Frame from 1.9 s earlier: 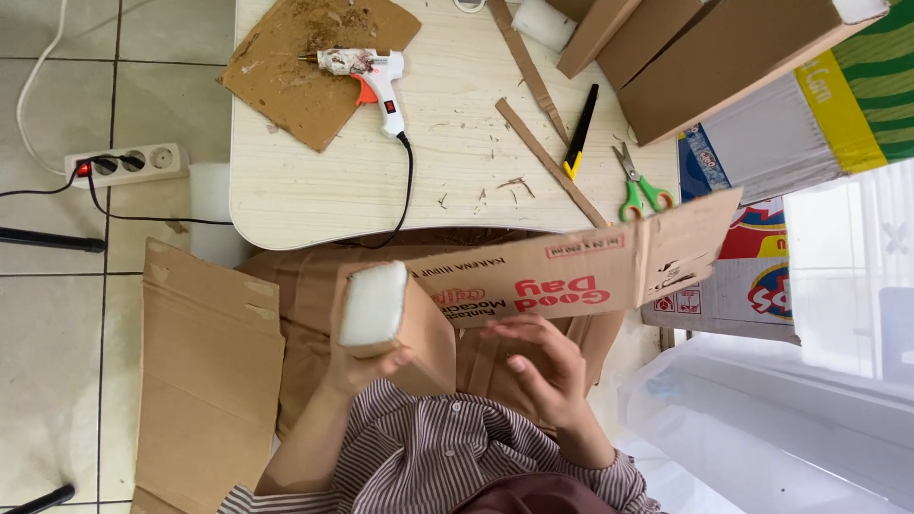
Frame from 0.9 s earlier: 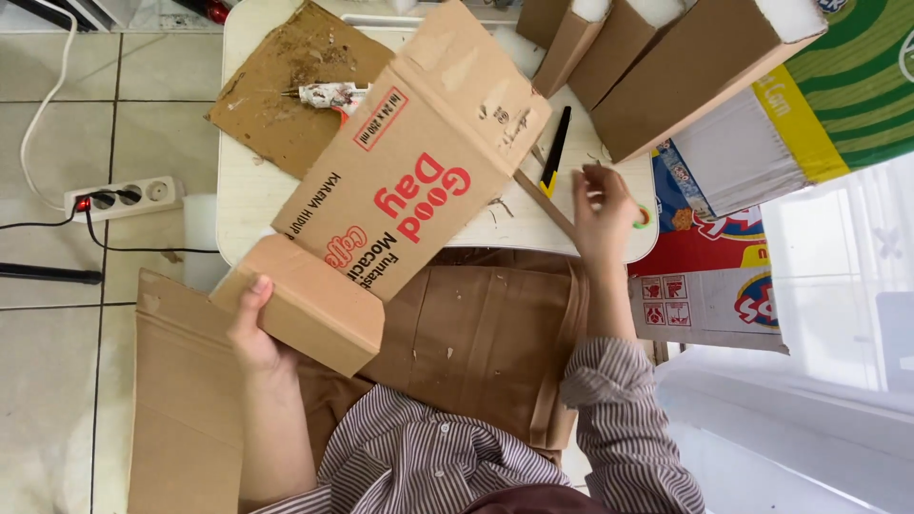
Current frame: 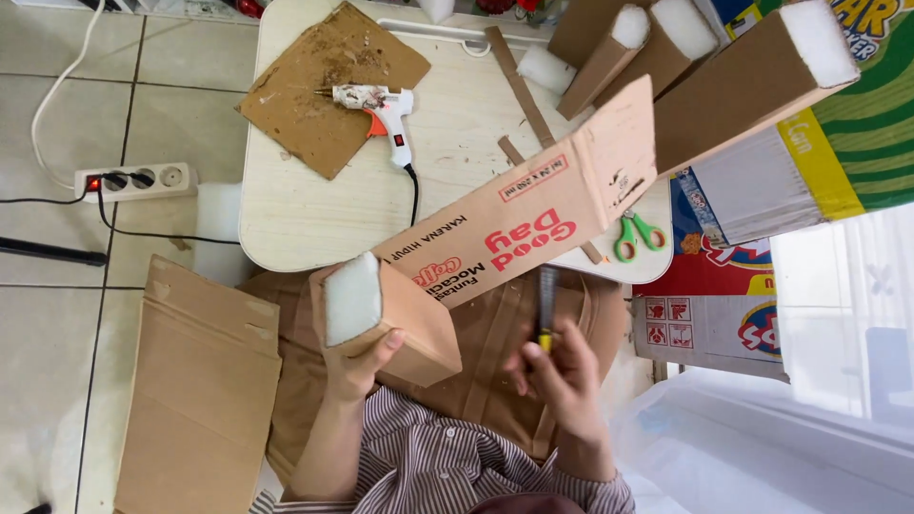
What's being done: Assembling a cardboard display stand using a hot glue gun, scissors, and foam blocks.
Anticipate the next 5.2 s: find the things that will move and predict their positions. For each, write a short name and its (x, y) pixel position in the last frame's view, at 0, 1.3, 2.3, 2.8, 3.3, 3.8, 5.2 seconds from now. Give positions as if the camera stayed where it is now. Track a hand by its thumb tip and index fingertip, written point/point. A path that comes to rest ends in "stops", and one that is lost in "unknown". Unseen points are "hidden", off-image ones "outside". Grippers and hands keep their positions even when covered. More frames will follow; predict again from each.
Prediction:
printed Good Day cardboard strip: (478, 246) (473, 257) (506, 250) (495, 258) (473, 280) stops
white foam block: (353, 300) (363, 236) hidden hidden hidden hidden hidden
black and yellow utility knife: (546, 311) (551, 275) (564, 203) (605, 192) (633, 284) (576, 220) (578, 212)
left hand: (397, 336)/(347, 262) (394, 262)/(379, 225) (524, 195)/(469, 176) (505, 203)/(472, 167) (504, 227)/(515, 167) (508, 227)/(517, 168) (507, 229)/(517, 175)
right hand: (529, 351)/(527, 333) (535, 311)/(539, 293) (504, 217)/(521, 218) (578, 227)/(525, 241) (624, 303)/(617, 290) (580, 226)/(577, 226) (585, 224)/(580, 219)

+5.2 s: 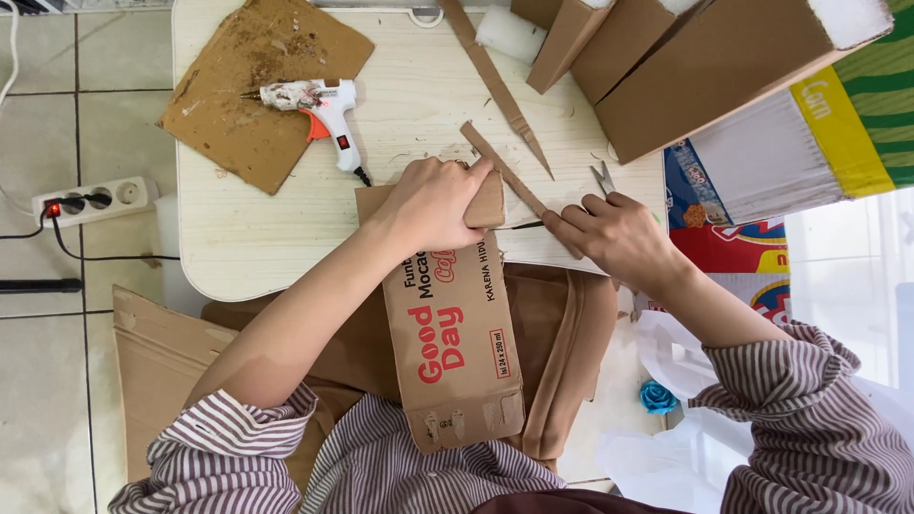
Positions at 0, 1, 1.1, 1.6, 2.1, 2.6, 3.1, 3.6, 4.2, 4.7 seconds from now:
printed Good Day cardboard strip: (446, 293) (408, 301) (425, 312) (429, 417) (458, 383) (435, 386) (422, 375) (411, 242) (386, 215) (336, 196)
white foam block: hidden (375, 212) (368, 228) (394, 348) (537, 110) (546, 102) stops
black and yellow utility knife: (534, 224) (549, 181) (522, 215) (522, 215) (522, 215) (522, 215) (522, 215) (522, 215) (549, 200) (599, 180)
left hand: (475, 230)/(481, 168) (374, 260)/(353, 188) (365, 273)/(349, 215) (389, 376)/(389, 309) (363, 436)/(343, 366) (293, 412)/(306, 363) (274, 352)/(271, 310) (386, 392)/(353, 324) (286, 291)/(294, 257) (208, 298)/(215, 268)
right hand: (557, 221)/(552, 215) (557, 190)/(549, 165) (530, 232)/(512, 192) (412, 378)/(385, 328) (534, 142)/(569, 106) (474, 347)/(452, 295) (498, 346)/(483, 339) (491, 264)/(486, 228) (564, 211)/(574, 182) (617, 206)/(615, 185)

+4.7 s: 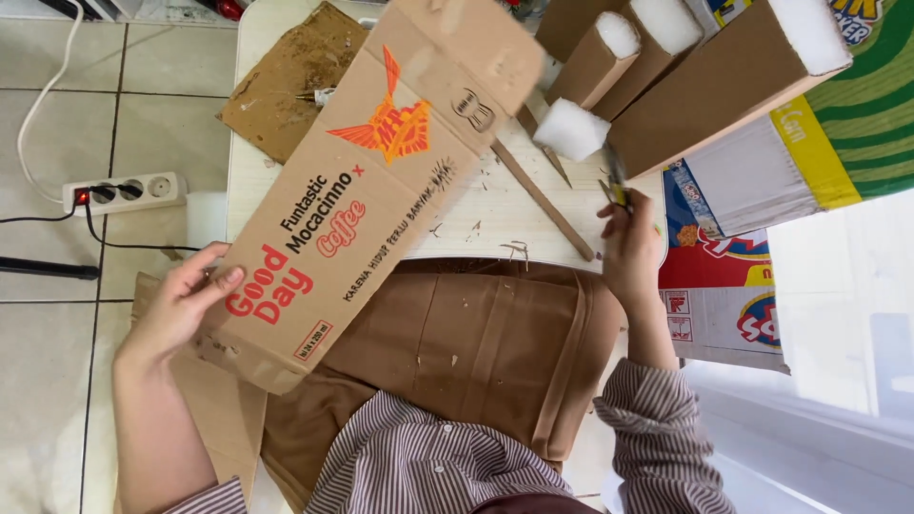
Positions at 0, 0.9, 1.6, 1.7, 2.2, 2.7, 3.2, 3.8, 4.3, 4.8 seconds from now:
printed Good Day cardboard strip: (364, 193) (422, 206) (416, 217) stops
black and yellow utility knife: (614, 178) (489, 264) (413, 191) (412, 192) (440, 232) (446, 281) (440, 266) (429, 230) (412, 190) (413, 183)
left hand: (238, 278)/(246, 252) (388, 229)/(384, 196) (413, 239)/(405, 202) (414, 240)/(405, 202) (432, 264)/(405, 199) (427, 259)/(404, 198) (429, 258)/(405, 197) (428, 258)/(406, 197) (427, 258)/(405, 197) (429, 286)/(403, 198)
right hand: (622, 213)/(621, 194) (501, 309)/(507, 265) (445, 249)/(439, 206) (446, 250)/(439, 205) (481, 289)/(471, 245) (475, 335)/(467, 295) (475, 332)/(461, 282) (465, 300)/(450, 246) (453, 263)/(438, 208) (454, 256)/(441, 200)

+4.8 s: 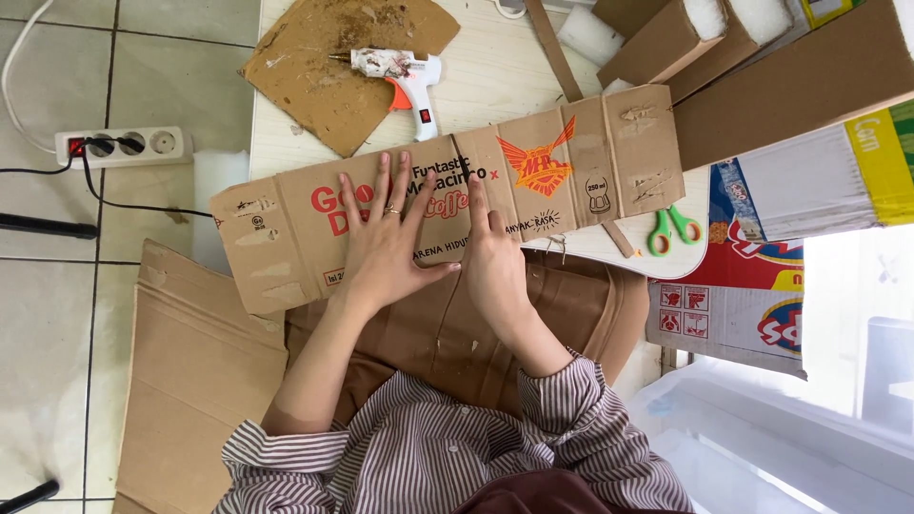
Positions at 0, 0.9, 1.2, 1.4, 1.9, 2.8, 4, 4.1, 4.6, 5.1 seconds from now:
black and yellow utility knife: (463, 161) (462, 164) (462, 162) (462, 163) (463, 164) (468, 176) (476, 209) (476, 212) (478, 225) (481, 241)
right hand: (481, 238)/(474, 178) (480, 235)/(474, 181) (483, 238)/(474, 176) (482, 234)/(473, 172) (483, 242)/(476, 172) (489, 259)/(481, 188) (504, 289)/(490, 221) (504, 293)/(491, 225) (506, 306)/(492, 238) (510, 320)/(495, 253)

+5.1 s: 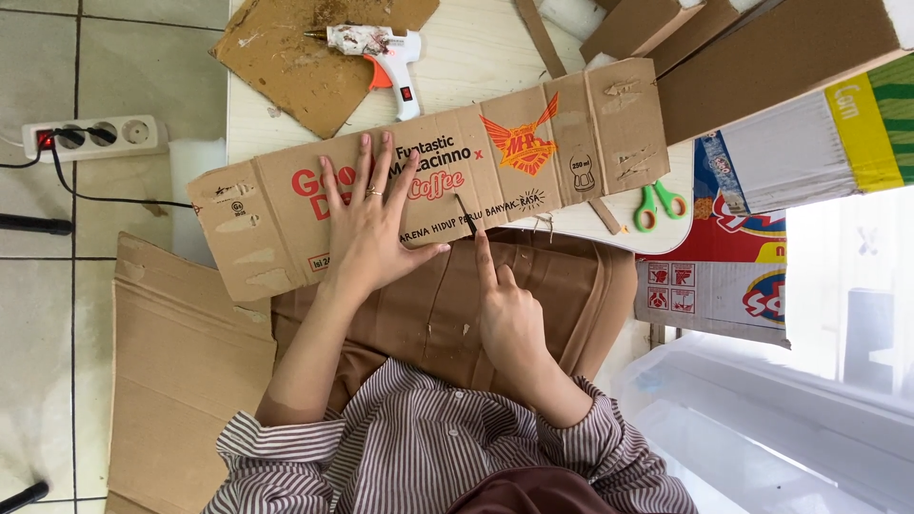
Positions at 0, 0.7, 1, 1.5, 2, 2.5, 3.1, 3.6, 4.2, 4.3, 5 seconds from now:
black and yellow utility knife: (468, 221) (476, 249) (481, 255) (513, 263) (444, 142) (443, 140) (440, 136) (442, 138) (709, 213) (704, 212) (664, 185)
left hand: (445, 248)/(418, 149) (441, 246)/(418, 150) (443, 246)/(420, 152) (441, 246)/(420, 148) (444, 249)/(416, 151) (443, 247)/(417, 152) (443, 245)/(419, 149) (442, 246)/(418, 151) (414, 187)/(366, 109) (389, 182)/(336, 99) (283, 214)/(283, 194)
right hand: (500, 300)/(482, 233) (505, 327)/(485, 259) (507, 334)/(488, 265) (529, 320)/(514, 259) (470, 202)/(459, 155) (469, 214)/(458, 154) (471, 206)/(456, 149) (472, 212)/(459, 153) (707, 239)/(676, 258) (698, 236)/(670, 263) (650, 204)/(661, 183)

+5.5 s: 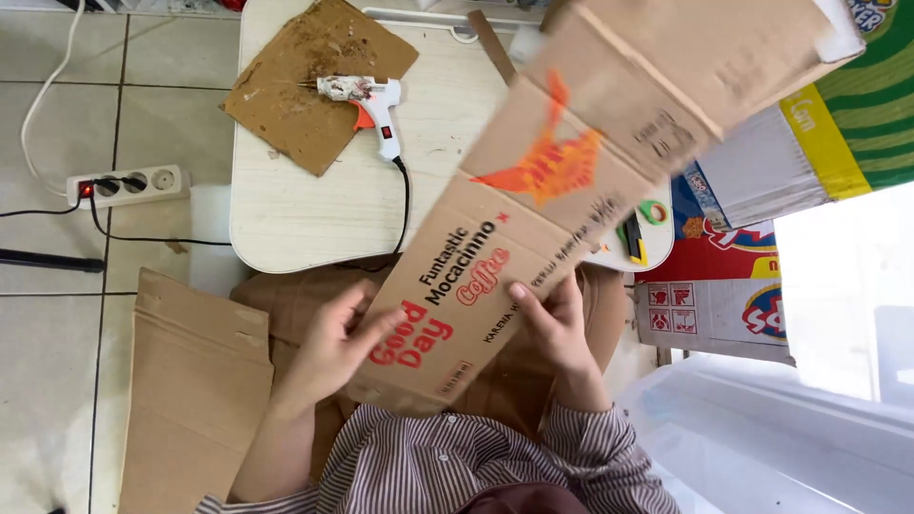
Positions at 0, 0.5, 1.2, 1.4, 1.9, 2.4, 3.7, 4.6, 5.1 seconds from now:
printed Good Day cardboard strip: (521, 214) (456, 246) (454, 256) (455, 265) (460, 262) (456, 354) (366, 241) (510, 326) (503, 329)
left hand: (401, 318)/(400, 308) (429, 300)/(421, 294) (431, 305)/(419, 301) (424, 306)/(411, 299) (430, 302)/(424, 284) (419, 300)/(422, 283) (351, 273)/(335, 255) (346, 351)/(354, 325) (388, 342)/(374, 351)
right hand: (521, 297)/(535, 254) (490, 290)/(489, 272) (483, 302)/(489, 300) (477, 298)/(490, 290) (484, 295)/(489, 278) (485, 298)/(485, 284) (477, 335)/(473, 285) (698, 333)/(718, 317) (669, 295)/(689, 276)

